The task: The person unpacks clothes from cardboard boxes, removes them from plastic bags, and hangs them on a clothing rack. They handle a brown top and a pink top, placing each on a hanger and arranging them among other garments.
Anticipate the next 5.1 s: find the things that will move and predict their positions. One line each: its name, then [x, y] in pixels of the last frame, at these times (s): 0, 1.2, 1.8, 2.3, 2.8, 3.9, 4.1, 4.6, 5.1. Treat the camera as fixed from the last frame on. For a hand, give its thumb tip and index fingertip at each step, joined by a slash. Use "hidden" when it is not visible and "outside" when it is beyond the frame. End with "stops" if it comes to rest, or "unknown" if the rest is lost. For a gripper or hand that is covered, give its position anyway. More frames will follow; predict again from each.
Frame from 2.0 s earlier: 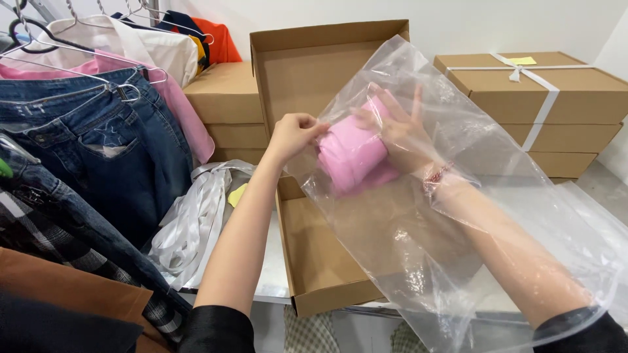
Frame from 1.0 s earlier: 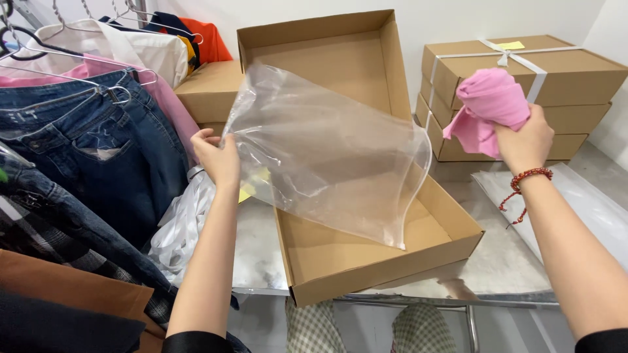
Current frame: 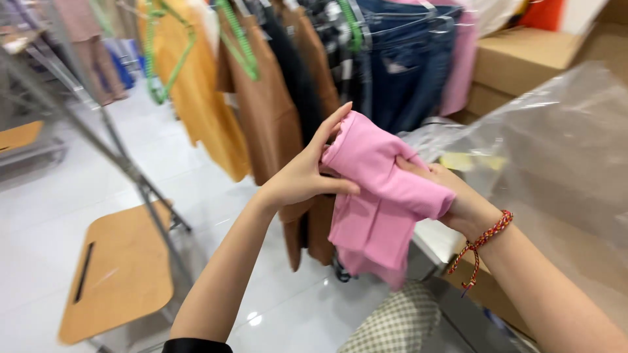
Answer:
pink top with lace trim: [378, 191] [297, 242] [262, 203] [232, 207] [204, 207] [260, 208] [263, 223] [264, 228] [248, 223]
green plastic hanger: [237, 41] [237, 41] [237, 41] [237, 41] [221, 28] [254, 102] [269, 120] [313, 154] [344, 168]
left hand: [363, 189]/[348, 102] [240, 171]/[268, 176] [228, 183]/[231, 190] [191, 156]/[208, 164] [209, 132]/[218, 139] [259, 136]/[268, 138] [269, 154]/[275, 160] [269, 161]/[275, 163] [235, 150]/[249, 157]
right hand: [404, 180]/[394, 175] [296, 175]/[285, 173] [257, 153]/[253, 157] [239, 134]/[251, 151] [241, 66]/[254, 51] [294, 179]/[291, 165] [300, 146]/[303, 128] [361, 146]/[351, 150] [360, 172]/[362, 188]

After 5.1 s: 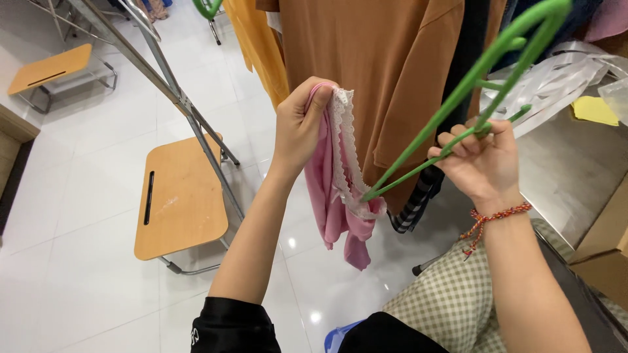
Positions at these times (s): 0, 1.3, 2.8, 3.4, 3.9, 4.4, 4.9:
pink top with lace trim: [339, 181] [319, 170] [338, 175] [337, 184] [353, 186] [344, 206] [300, 197]
green plastic hanger: [461, 113] [334, 177] [396, 132] [399, 128] [384, 136] [338, 149] [257, 145]
left hand: [328, 82]/[343, 94] [298, 82]/[316, 93] [263, 115]/[278, 114] [256, 126]/[271, 129] [297, 141]/[301, 148] [300, 153]/[298, 156] [222, 144]/[225, 141]
right hand: [484, 119]/[484, 142] [375, 149]/[375, 160] [435, 101]/[429, 113] [440, 92]/[436, 106] [393, 96]/[389, 111] [336, 127]/[332, 115] [391, 161]/[386, 163]

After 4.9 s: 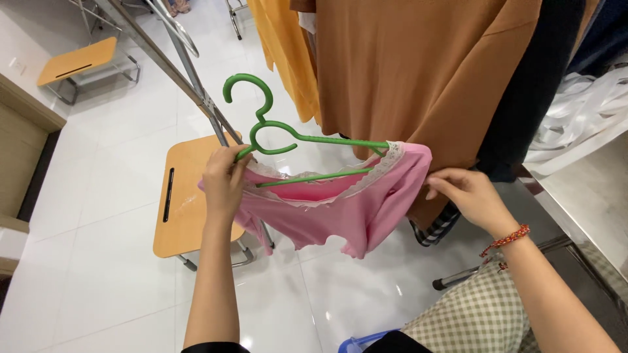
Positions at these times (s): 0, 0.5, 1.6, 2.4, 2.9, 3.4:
pink top with lace trim: [329, 214] [312, 218] [326, 223] [329, 224] [350, 224] [428, 221]
green plastic hanger: [285, 155] [272, 164] [291, 168] [310, 175] [320, 160] [407, 114]
left hand: [250, 154]/[253, 151] [236, 168]/[240, 164] [253, 165]/[259, 158] [269, 172]/[277, 165] [284, 147]/[291, 137] [366, 85]/[382, 35]
right hand: [430, 180]/[423, 180] [426, 158]/[420, 161] [415, 164]/[414, 166] [418, 149]/[419, 153] [429, 189]/[412, 181] [521, 169]/[499, 155]

